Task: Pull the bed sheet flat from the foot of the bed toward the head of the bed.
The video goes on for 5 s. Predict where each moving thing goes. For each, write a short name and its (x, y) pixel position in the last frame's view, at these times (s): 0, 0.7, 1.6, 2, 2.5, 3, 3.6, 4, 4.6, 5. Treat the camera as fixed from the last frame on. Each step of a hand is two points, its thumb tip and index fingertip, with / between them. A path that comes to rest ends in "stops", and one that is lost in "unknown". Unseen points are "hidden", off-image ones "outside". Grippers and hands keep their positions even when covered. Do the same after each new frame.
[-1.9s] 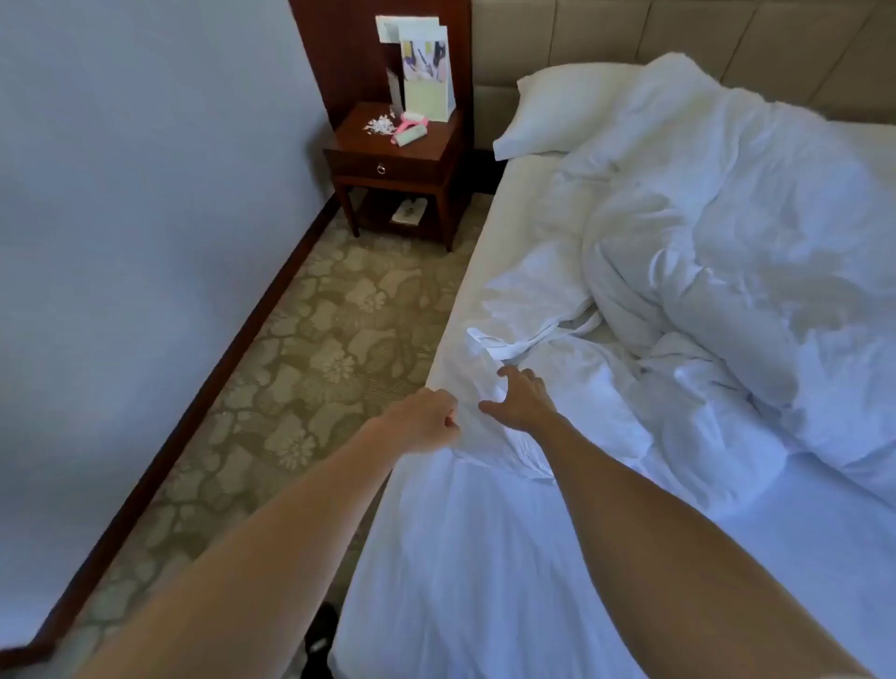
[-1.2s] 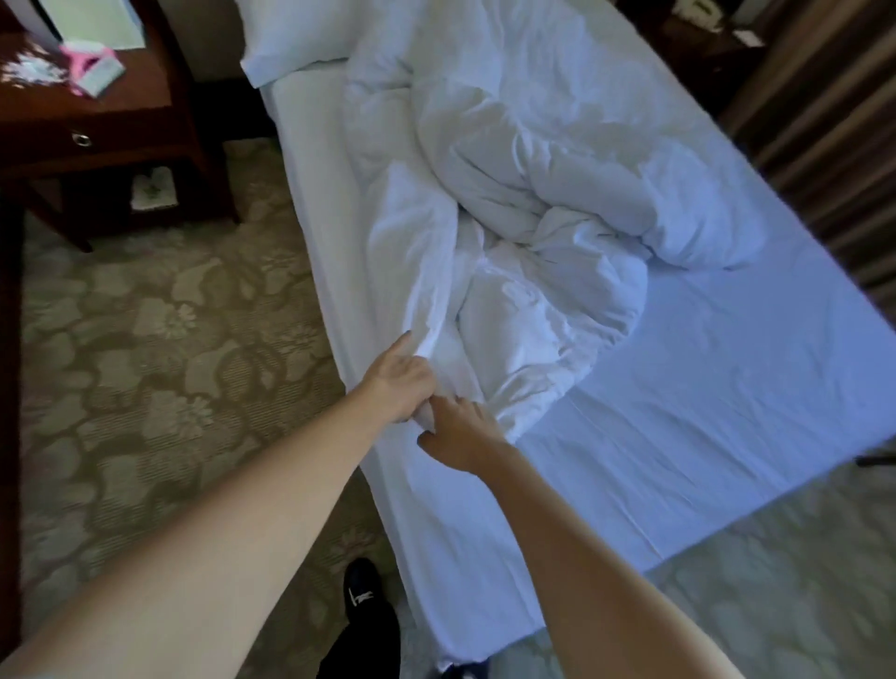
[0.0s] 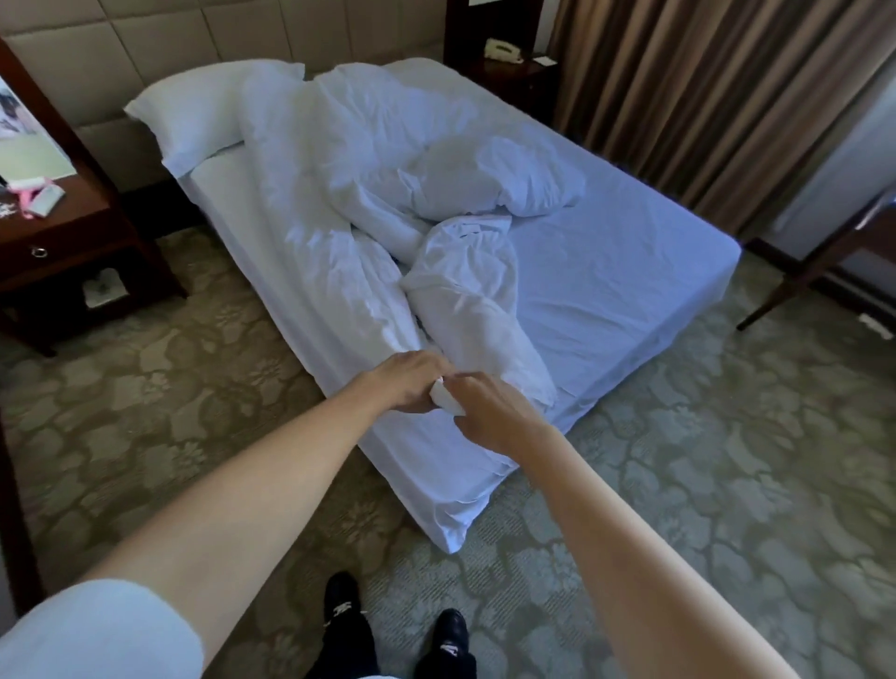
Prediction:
white duvet: (413, 210) (385, 206) (431, 298) (449, 257) (449, 257) (449, 257) (449, 257) (449, 257) (449, 257) (325, 89)
left hand: (448, 390)/(450, 392) (386, 397)/(381, 372) (364, 491)/(390, 488) (304, 413)/(302, 423) (198, 295)/(198, 307) (152, 160)/(153, 171) (138, 89)/(141, 97) (181, 58)/(175, 59) (272, 87)/(280, 75) (260, 89)/(261, 96)
right hand: (467, 407)/(449, 390) (442, 392)/(437, 358) (449, 544)/(469, 525) (369, 409)/(384, 410) (289, 302)/(278, 293) (231, 176)/(237, 176) (201, 97)/(204, 96) (234, 72)/(233, 66) (287, 92)/(294, 94) (278, 107)/(309, 102)

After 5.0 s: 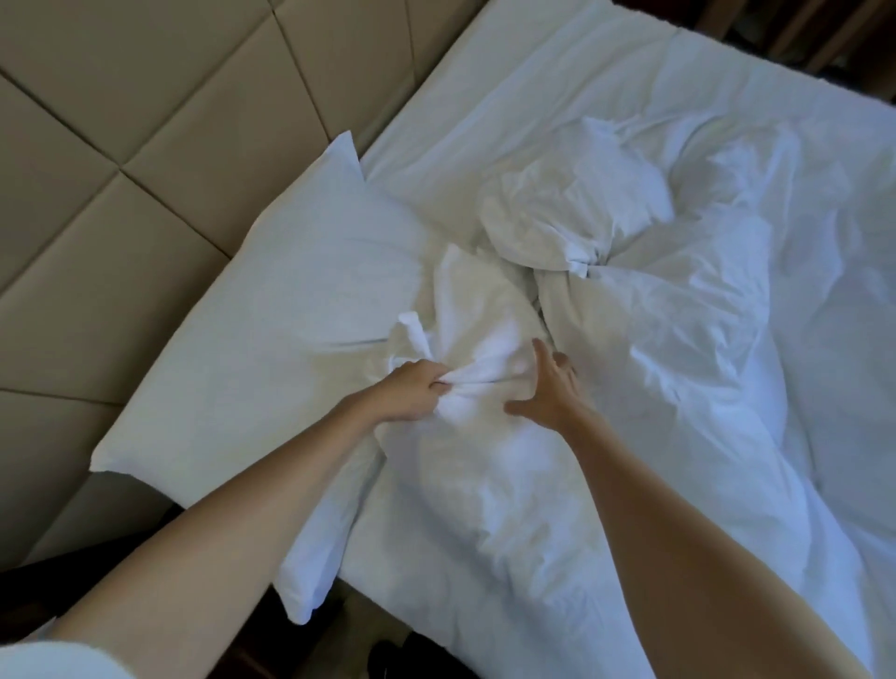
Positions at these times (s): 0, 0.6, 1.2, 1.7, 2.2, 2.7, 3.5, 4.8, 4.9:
white duvet: (693, 392) outside outside outside outside (266, 524) (371, 473) (395, 285) (369, 247)
left hand: (442, 385)/(444, 394) (156, 551)/(201, 551) outside outside outside outside outside (254, 146)/(259, 139) (181, 101)/(191, 91)
right hand: (500, 407)/(540, 339) (194, 665)/(237, 615) outside outside (180, 620)/(212, 532) (30, 307)/(26, 302) (161, 363)/(168, 351) (351, 94)/(374, 110) (298, 23)/(339, 34)

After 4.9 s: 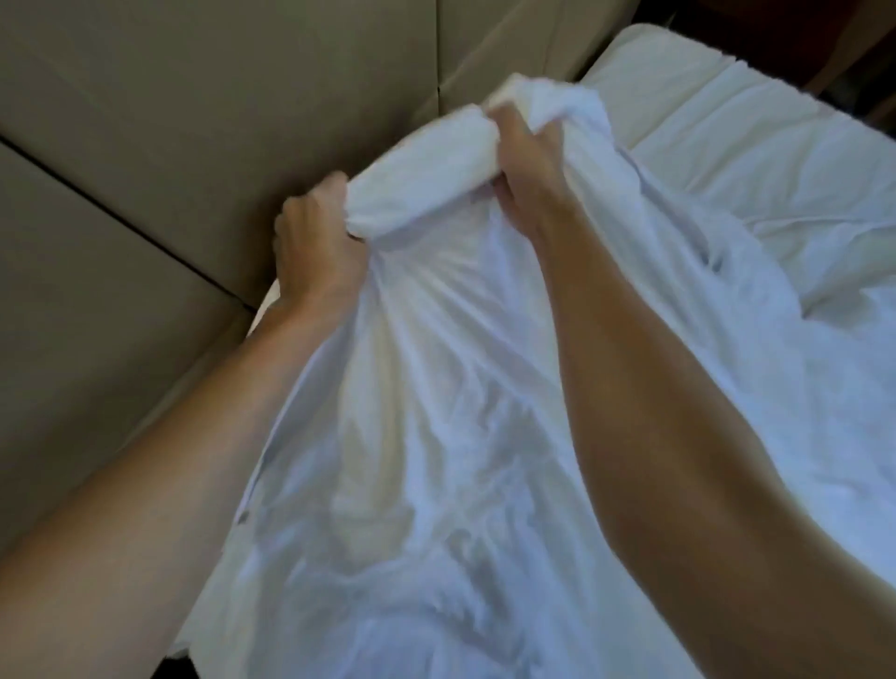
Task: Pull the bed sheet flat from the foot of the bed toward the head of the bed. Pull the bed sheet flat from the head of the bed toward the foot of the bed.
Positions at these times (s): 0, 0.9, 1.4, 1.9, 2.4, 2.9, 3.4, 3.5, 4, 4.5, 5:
white duvet: (553, 420) (796, 645) stops
left hand: (335, 223)/(347, 207) outside outside outside unknown
right hand: (487, 119)/(518, 125) outside outside outside unknown

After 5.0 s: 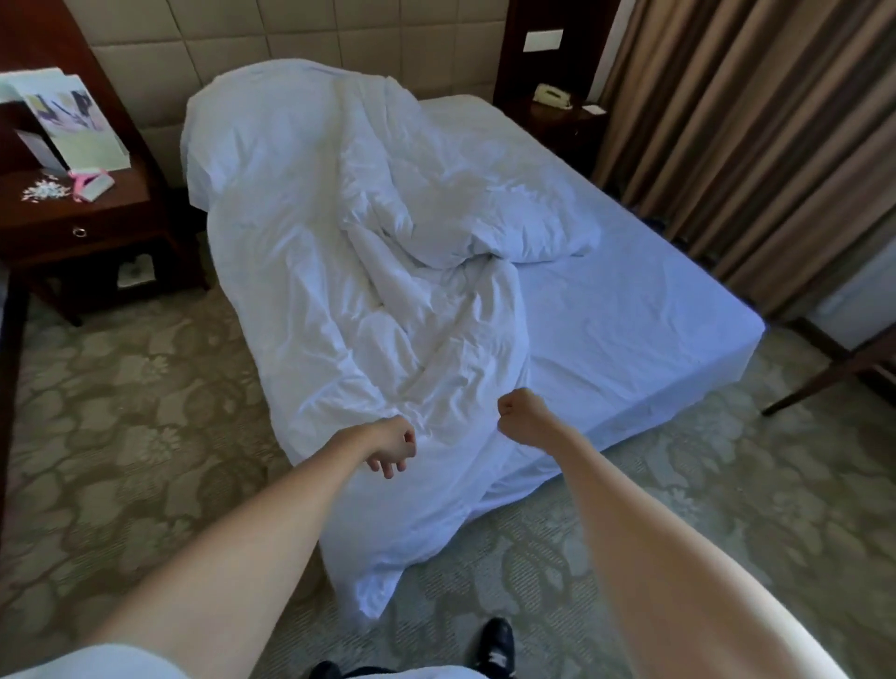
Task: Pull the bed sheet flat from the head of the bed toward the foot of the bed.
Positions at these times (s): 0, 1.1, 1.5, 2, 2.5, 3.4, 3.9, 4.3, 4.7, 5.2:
white duvet: (385, 273) (385, 273) (385, 273) (473, 237) (508, 206) (581, 207) (623, 165) (594, 174) (665, 167) (712, 185)
left hand: (408, 448)/(406, 458) (511, 336)/(501, 333) (519, 345)/(500, 331) (526, 322)/(512, 311) (551, 334)/(548, 324) (622, 298)/(626, 289) (643, 222)/(633, 211) (664, 217)/(650, 218) (715, 209)/(698, 202) (739, 215)/(724, 197)
right hand: (519, 424)/(517, 413) (557, 305)/(566, 302) (510, 316)/(517, 318) (521, 292)/(523, 298) (553, 252)/(538, 269) (614, 256)/(602, 264) (663, 187)/(660, 185) (628, 209)/(607, 235) (717, 159)/(720, 154) (738, 228)/(735, 215)

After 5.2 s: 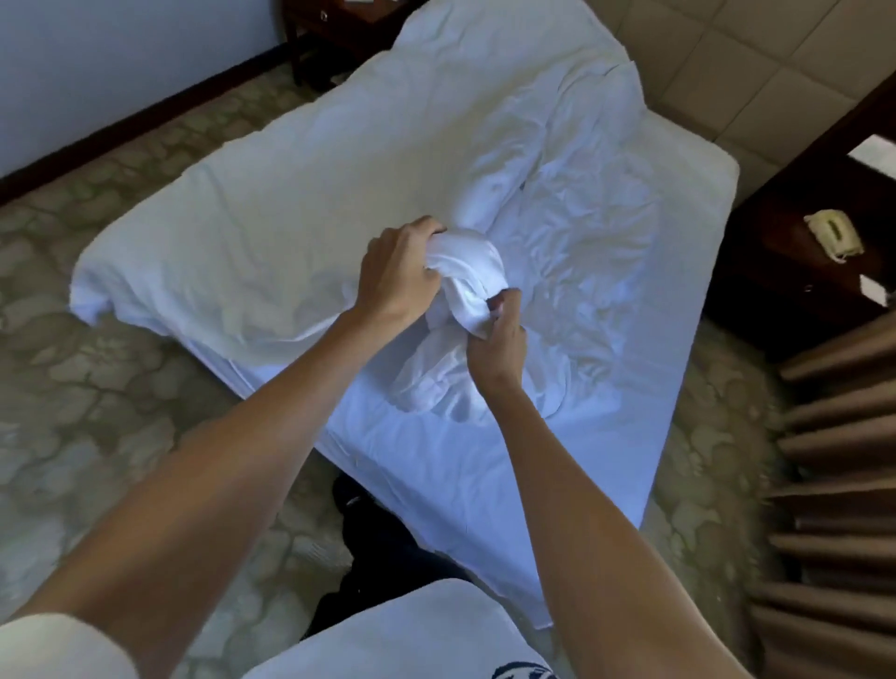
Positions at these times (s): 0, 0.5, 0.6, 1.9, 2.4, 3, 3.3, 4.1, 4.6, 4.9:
white duvet: (427, 203) (488, 205) (491, 198) (615, 348) (723, 398) (880, 472) (875, 512) (510, 274) stops
left hand: (420, 272)/(440, 243) (507, 326)/(438, 310) (510, 317)/(446, 311) (690, 590)/(699, 581) unknown
right hand: (483, 337)/(487, 313) (529, 251)/(529, 230) (544, 242)/(546, 218) (763, 528)/(772, 531) unknown

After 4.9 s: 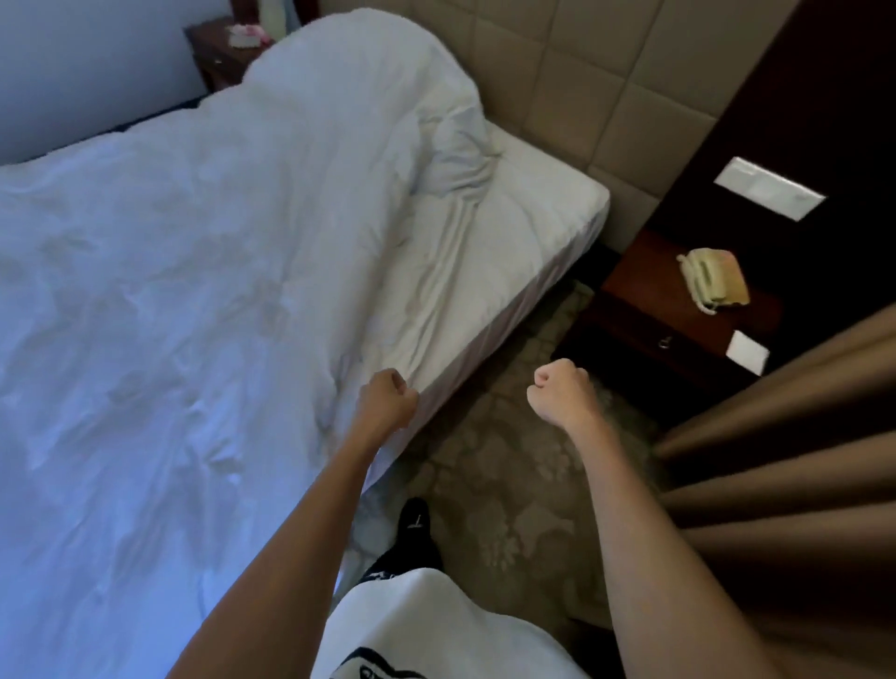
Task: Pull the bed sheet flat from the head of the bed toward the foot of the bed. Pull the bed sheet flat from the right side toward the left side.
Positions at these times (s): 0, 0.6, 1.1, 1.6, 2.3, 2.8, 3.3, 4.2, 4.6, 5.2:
white duvet: (210, 287) (210, 287) (210, 287) (210, 287) (359, 124) (421, 71) (461, 62) (533, 109) (622, 81) (631, 77)
left hand: (409, 396)/(406, 398) (534, 251)/(531, 247) (518, 181)/(518, 180) (475, 133)/(472, 131) (456, 142)/(454, 137) (509, 126)/(467, 117) (529, 101)/(531, 93) (618, 141)/(609, 139) (759, 93)/(742, 110) (679, 95)/(675, 94)
right hand: (546, 392)/(554, 393) (629, 255)/(649, 249) (589, 157)/(604, 152) (516, 120)/(524, 115) (456, 141)/(439, 127) (488, 110)/(499, 107) (542, 106)/(530, 102) (652, 75)/(630, 92) (776, 40)/(761, 49) (723, 31)/(712, 24)

